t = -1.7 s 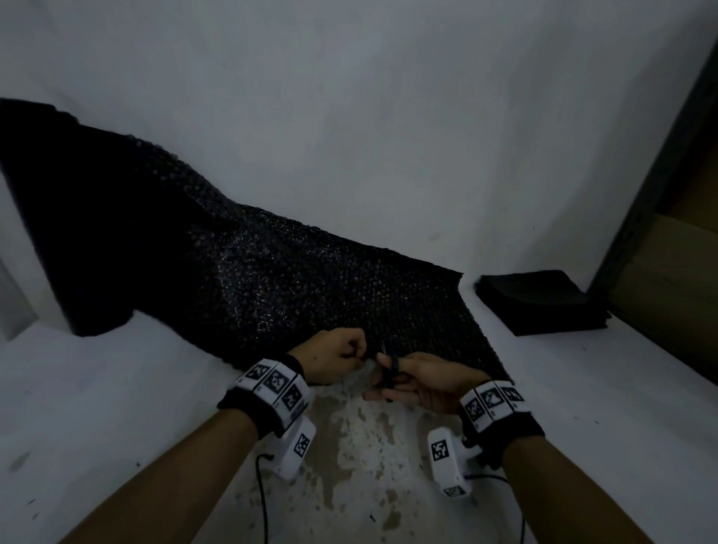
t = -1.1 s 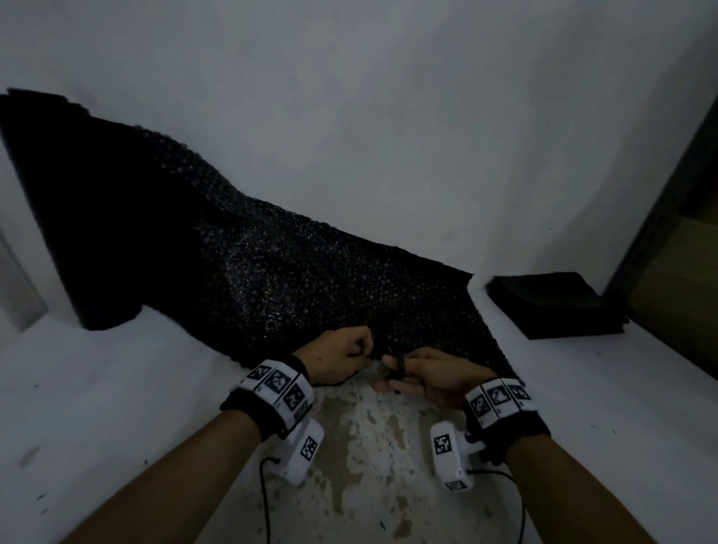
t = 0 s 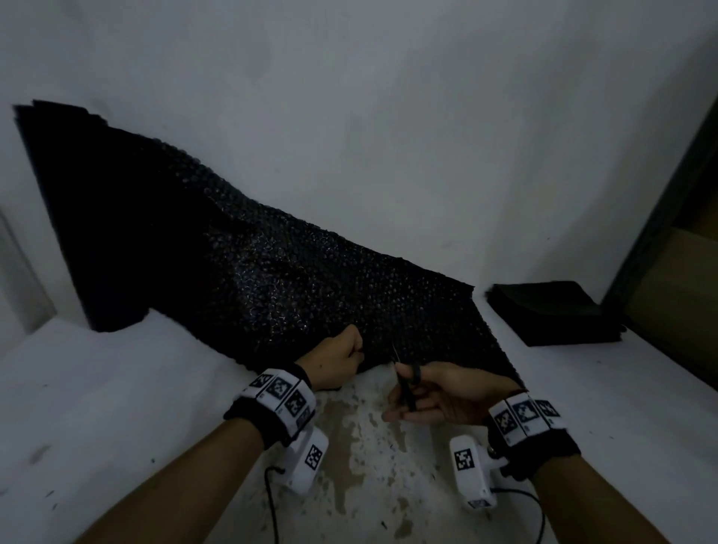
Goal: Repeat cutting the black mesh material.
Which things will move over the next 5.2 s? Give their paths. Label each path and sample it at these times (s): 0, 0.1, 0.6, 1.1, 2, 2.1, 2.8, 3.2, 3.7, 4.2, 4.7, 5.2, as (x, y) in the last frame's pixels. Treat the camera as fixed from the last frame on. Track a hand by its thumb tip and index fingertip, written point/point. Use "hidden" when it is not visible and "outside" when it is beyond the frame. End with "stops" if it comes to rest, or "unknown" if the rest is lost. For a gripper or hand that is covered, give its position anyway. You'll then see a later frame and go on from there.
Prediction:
black mesh roll with unrolled sheet: (247, 271) (246, 273) (247, 274) (243, 279) (237, 285) (238, 286) (238, 288) stops
scissors: (404, 379) (407, 385) (410, 385) (401, 358) (406, 363) (405, 361) (402, 365) (399, 359) (396, 348) (393, 348) (394, 351) (400, 360)
left hand: (361, 352)/(356, 353) (360, 350)/(354, 351) (359, 346)/(352, 349) (359, 352)/(351, 353) (382, 382)/(369, 333) (382, 382)/(369, 334) (379, 384)/(374, 335) (375, 391)/(373, 337) (373, 396)/(375, 331) (374, 396)/(376, 331) (374, 397)/(375, 335) (375, 369)/(369, 327)
right hand: (396, 363)/(389, 398) (402, 372)/(393, 404) (407, 367)/(398, 404) (390, 343)/(382, 371) (403, 353)/(400, 372) (398, 351)/(394, 376) (391, 360)/(388, 373) (390, 335)/(387, 371) (386, 339)/(385, 366) (381, 339)/(379, 359) (385, 346)/(384, 360) (389, 353)/(388, 373)

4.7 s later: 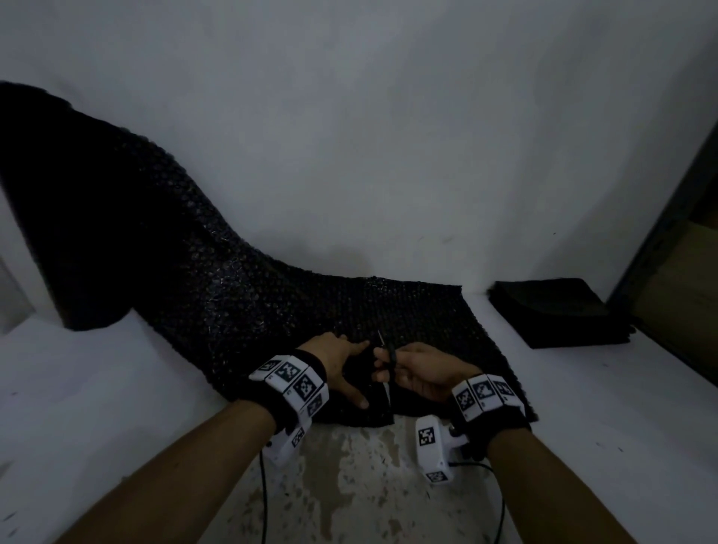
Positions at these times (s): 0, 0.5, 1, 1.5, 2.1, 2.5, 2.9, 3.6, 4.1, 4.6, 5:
scissors: (388, 357) (394, 366) (387, 356) (387, 357) (390, 355) (390, 355) (399, 356) (388, 341) (385, 339) (391, 338) (389, 335)
left hand: (366, 406)/(369, 338) (369, 375)/(363, 329) (366, 377)/(365, 330) (368, 379)/(368, 326) (362, 368)/(363, 333) (349, 344)/(361, 331) (345, 341)/(348, 342) (351, 340)/(352, 334) (365, 341)/(348, 338) (370, 349)/(367, 310) (371, 345)/(363, 303)
right hand: (379, 350)/(378, 366) (383, 359)/(381, 381) (375, 345)/(373, 370) (378, 350)/(379, 365) (381, 338)/(378, 368) (385, 342)/(381, 371) (398, 324)/(383, 375) (386, 325)/(374, 357) (384, 331)/(377, 354) (388, 325)/(381, 350) (386, 330)/(381, 348)

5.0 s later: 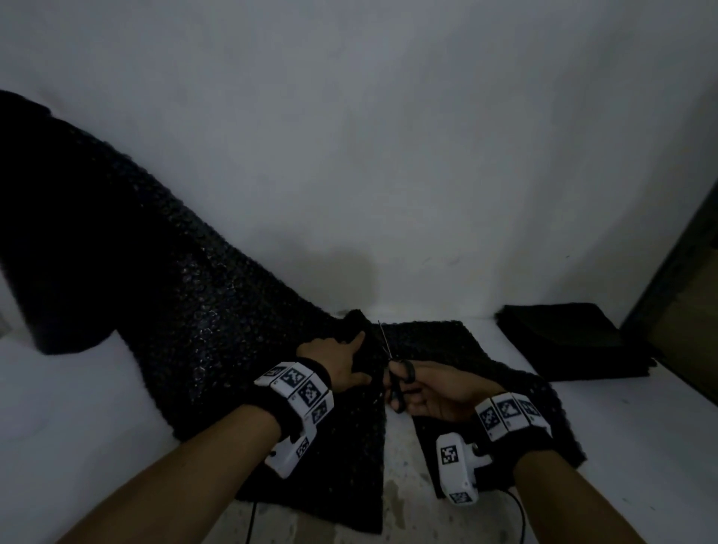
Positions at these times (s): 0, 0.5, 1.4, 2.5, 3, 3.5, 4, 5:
scissors: (394, 368) (392, 371) (394, 374) (389, 374) (386, 365) (382, 359) (384, 356) (380, 332)
left hand: (373, 377)/(365, 329) (376, 384)/(363, 344) (368, 374)/(362, 333) (367, 380)/(365, 338) (368, 379)/(360, 332) (368, 378)/(357, 332) (366, 380)/(358, 333) (368, 380)/(355, 343)
right hand: (391, 363)/(384, 382) (386, 363)/(385, 387) (385, 366)/(382, 385) (379, 368)/(378, 387) (374, 360)/(378, 381) (369, 360)/(373, 372) (371, 353)/(374, 370) (374, 329)/(370, 345)

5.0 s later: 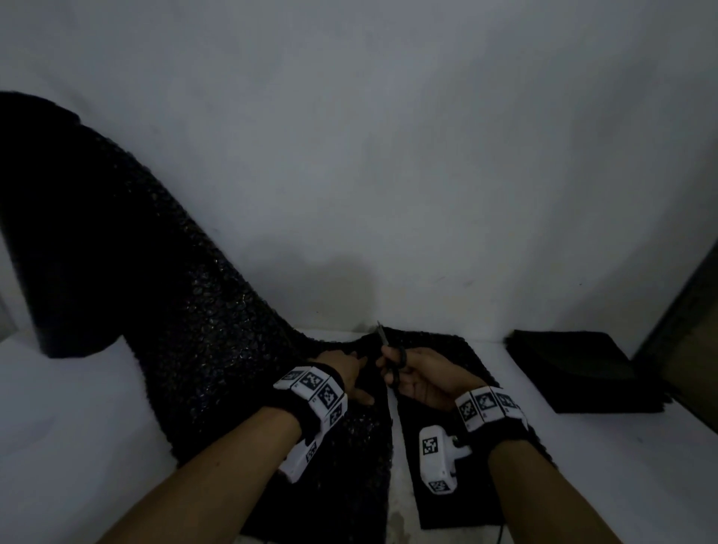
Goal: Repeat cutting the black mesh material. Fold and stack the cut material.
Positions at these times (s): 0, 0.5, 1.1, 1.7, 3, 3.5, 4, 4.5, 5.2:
black mesh roll with unrolled sheet: (196, 325) (194, 328) (197, 325) (196, 327) (197, 340) (209, 346) stops
scissors: (390, 353) (396, 369) (390, 358) (390, 356) (356, 406) stops
cut piece of black mesh: hidden hidden hidden (450, 415) (450, 415) (463, 418) (470, 424) (484, 461) (470, 447)
left hand: (375, 402)/(362, 361) (374, 398)/(366, 352) (373, 403)/(363, 360) (374, 401)/(367, 356) (367, 435)/(330, 408) (460, 535)/(441, 478) (454, 481)/(436, 475) (437, 468)/(431, 466) (419, 443)/(428, 448)
right hand: (384, 350)/(379, 366) (387, 360)/(385, 381) (379, 356)/(382, 375) (381, 360)/(381, 367) (456, 429)/(463, 439) (514, 523)/(508, 491) outside/(526, 514) (560, 532)/(549, 502) (552, 460)/(537, 447)

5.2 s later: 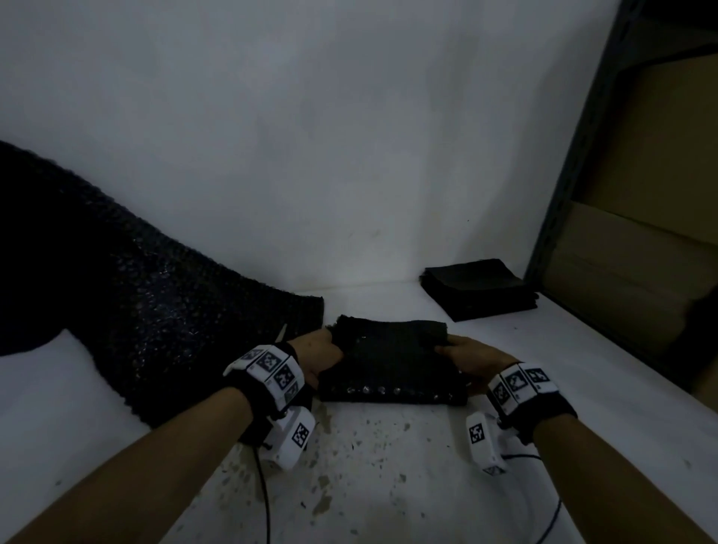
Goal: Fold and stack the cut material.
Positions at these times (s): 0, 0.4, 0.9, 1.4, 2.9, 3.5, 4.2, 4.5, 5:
cut piece of black mesh: (390, 360) (387, 362) (388, 361) (389, 360) (391, 357) (415, 308) (478, 263) (473, 271) (480, 278)
left hand: (337, 356)/(342, 356) (335, 354)/(336, 357) (332, 360)/(324, 350) (333, 357)/(326, 341) (359, 391)/(364, 345) (396, 316)/(363, 321) (456, 271)/(446, 270) (462, 280)/(442, 278) (471, 280)/(454, 264)
right hand: (436, 346)/(430, 342) (438, 356)/(442, 361) (443, 350)/(447, 354) (444, 350)/(451, 352) (422, 376)/(448, 357) (450, 302)/(435, 297) (522, 261)/(525, 262) (527, 277)/(523, 273) (510, 284)/(498, 271)

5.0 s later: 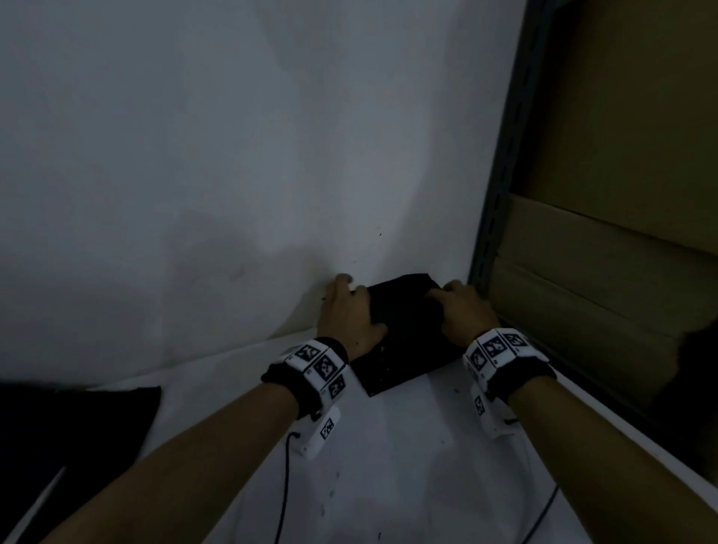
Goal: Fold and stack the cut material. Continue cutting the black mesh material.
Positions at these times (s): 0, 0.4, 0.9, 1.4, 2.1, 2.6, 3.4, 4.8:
black mesh roll with unrolled sheet: (50, 443) (50, 443) (50, 443) (50, 443) (50, 443) outside outside outside
scissors: (29, 514) (29, 514) (29, 514) (29, 514) (29, 514) (121, 476) (251, 419) (202, 414)
cut piece of black mesh: (404, 314) (396, 321) (388, 324) (396, 318) stops
left hand: (388, 325)/(365, 301) (410, 345)/(374, 306) (399, 356)/(363, 309) (284, 371)/(248, 383) outside outside outside/(8, 529) outside/(72, 455)
right hand: (444, 318)/(428, 299) (407, 315)/(415, 298) (391, 314)/(403, 288) (312, 341)/(328, 346) outside outside (154, 523)/(242, 472) (180, 492)/(207, 443)

